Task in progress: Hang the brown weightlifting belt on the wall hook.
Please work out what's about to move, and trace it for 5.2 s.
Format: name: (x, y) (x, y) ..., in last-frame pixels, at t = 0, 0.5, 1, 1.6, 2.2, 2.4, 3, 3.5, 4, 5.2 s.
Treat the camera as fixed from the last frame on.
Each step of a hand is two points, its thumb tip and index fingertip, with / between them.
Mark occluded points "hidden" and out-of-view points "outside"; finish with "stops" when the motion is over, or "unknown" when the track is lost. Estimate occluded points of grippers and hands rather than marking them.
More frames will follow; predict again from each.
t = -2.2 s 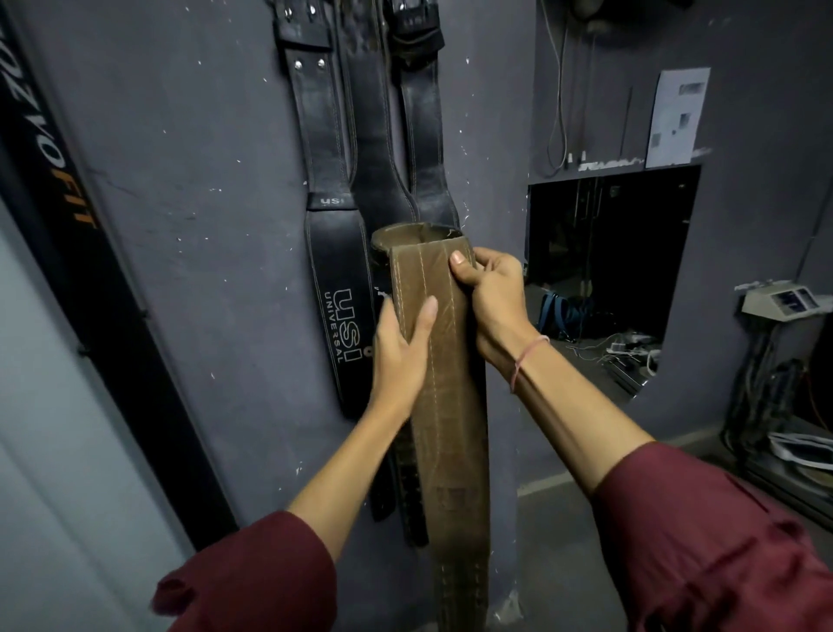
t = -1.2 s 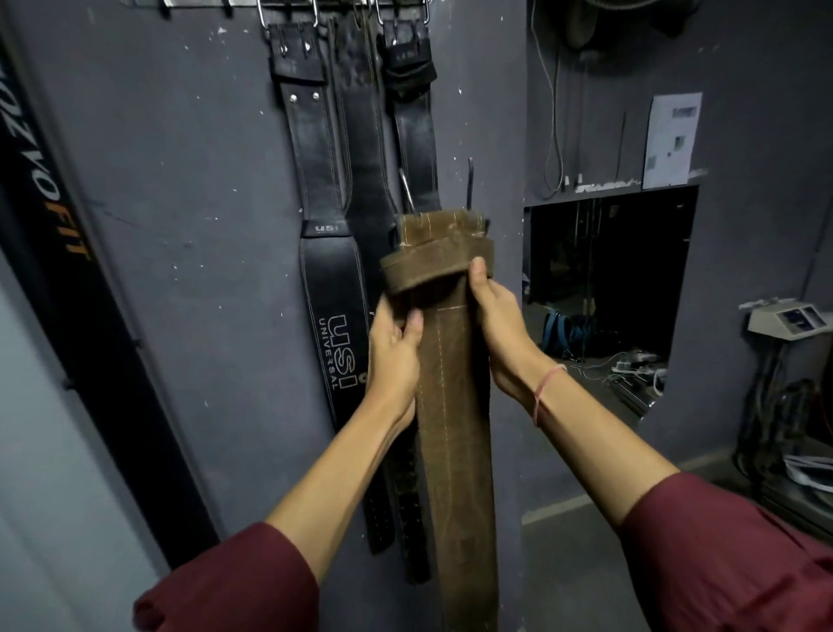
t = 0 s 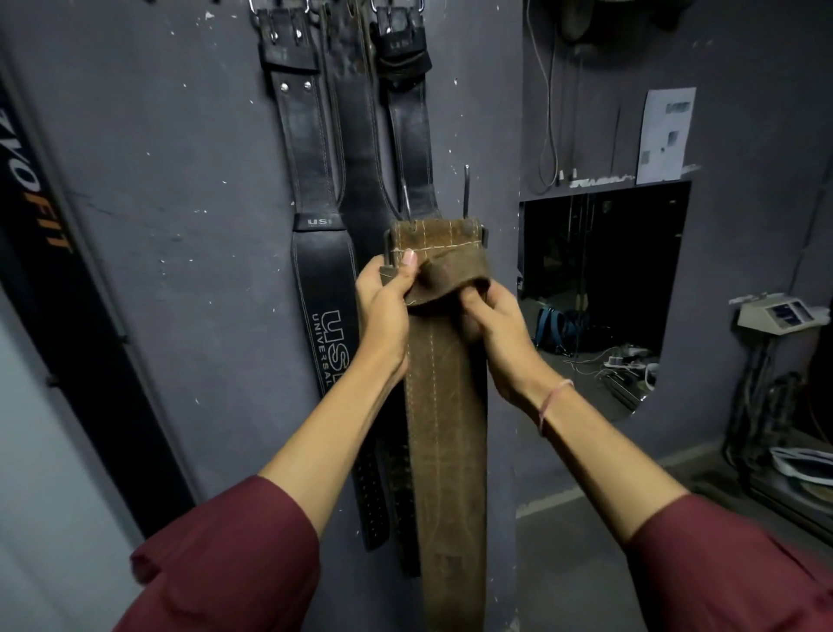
brown weightlifting belt: (446, 437) (461, 421) (471, 423) (465, 454) (395, 445) (357, 423) (293, 311) (290, 206) (272, 204) (259, 312)
left hand: (417, 248)/(407, 259) (450, 409)/(447, 392) (404, 253)/(457, 279) (384, 238)/(436, 269) (314, 259)/(336, 269) (281, 238)/(304, 250) (206, 120)/(233, 133) outside outside/(184, 11) (234, 406)/(242, 401)
right hand: (456, 296)/(444, 285) (471, 287)/(459, 271) (480, 292)/(471, 274) (457, 321)/(447, 298) (427, 336)/(395, 291) (403, 255)/(373, 257) (300, 125)/(282, 134) outside/(264, 2) outside/(269, 0) (261, 411)/(272, 381)

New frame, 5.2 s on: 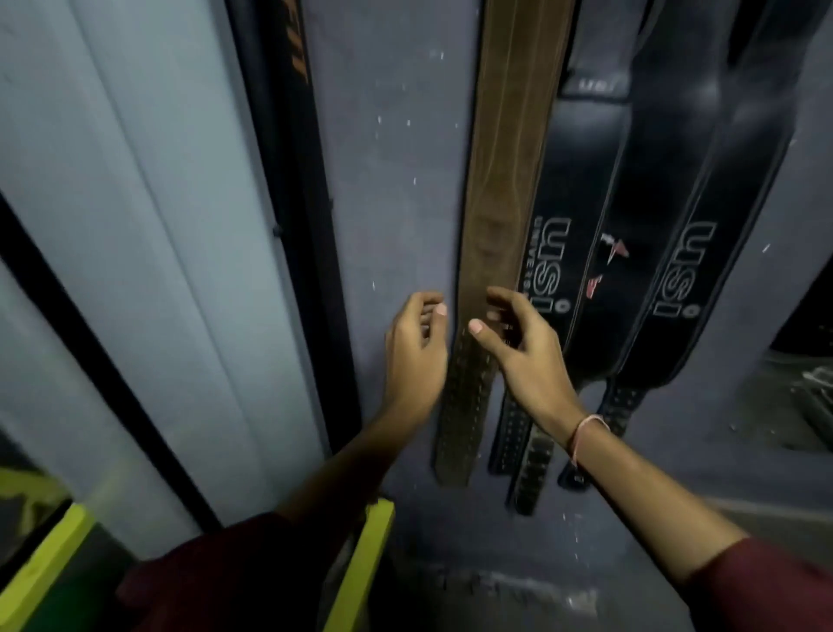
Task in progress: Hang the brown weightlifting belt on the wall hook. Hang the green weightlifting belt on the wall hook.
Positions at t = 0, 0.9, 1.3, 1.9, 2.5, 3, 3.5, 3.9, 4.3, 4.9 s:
green weightlifting belt: hidden outside outside outside outside outside outside (673, 583) (694, 532) (657, 558)
left hand: (439, 306)/(444, 302) outside outside outside outside (523, 608)/(530, 629) (600, 482)/(577, 512) (722, 440)/(678, 383) (796, 309)/(756, 278) (751, 293)/(711, 278)
right hand: (472, 322)/(485, 290) outside outside outside outside outside/(603, 604) (639, 543)/(632, 511) (755, 390)/(750, 368) (760, 464)/(770, 414) (768, 475)/(736, 450)

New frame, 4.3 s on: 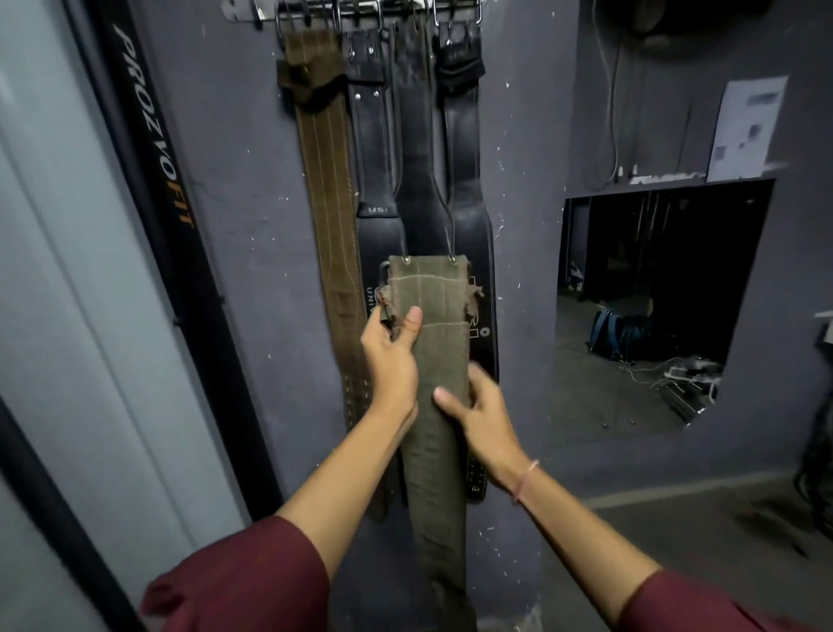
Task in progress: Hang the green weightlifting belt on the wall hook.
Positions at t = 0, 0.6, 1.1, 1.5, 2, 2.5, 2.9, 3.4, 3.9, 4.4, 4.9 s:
green weightlifting belt: (435, 443) (414, 461) (403, 434) (382, 390) (374, 417) (382, 408) (402, 405) (413, 408) (421, 421) (414, 422) (390, 433)
left hand: (415, 314)/(410, 304) (389, 310)/(389, 307) (381, 395)/(388, 382) (364, 421)/(373, 406) (348, 297)/(358, 299) (333, 281)/(345, 305) (397, 329)/(384, 315) (388, 373)/(395, 391) (384, 288)/(390, 286) (381, 295)/(395, 294) (357, 275)/(359, 279)
right hand: (436, 390)/(440, 366) (427, 390)/(419, 384) (399, 264)/(389, 272) (388, 211)/(382, 229) (368, 296)/(376, 286) (387, 448)/(381, 436) (402, 292)/(404, 294) (410, 286)/(416, 281) (405, 306)/(410, 300) (408, 316)/(416, 311) (401, 463)/(397, 452)

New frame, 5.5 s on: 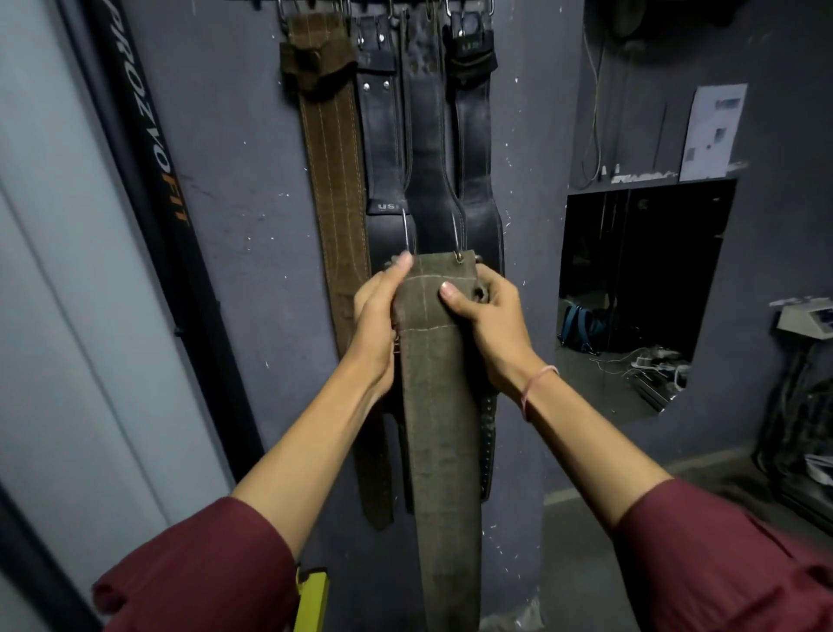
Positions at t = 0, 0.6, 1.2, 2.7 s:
green weightlifting belt: (442, 450) (451, 446) (408, 327) (302, 197)
left hand: (413, 260)/(423, 275) (395, 264)/(424, 279) (333, 177)/(358, 202) (221, 14)/(234, 33)
right hand: (441, 289)/(442, 279) (487, 276)/(462, 307) (418, 175)/(402, 186) outside/(293, 9)

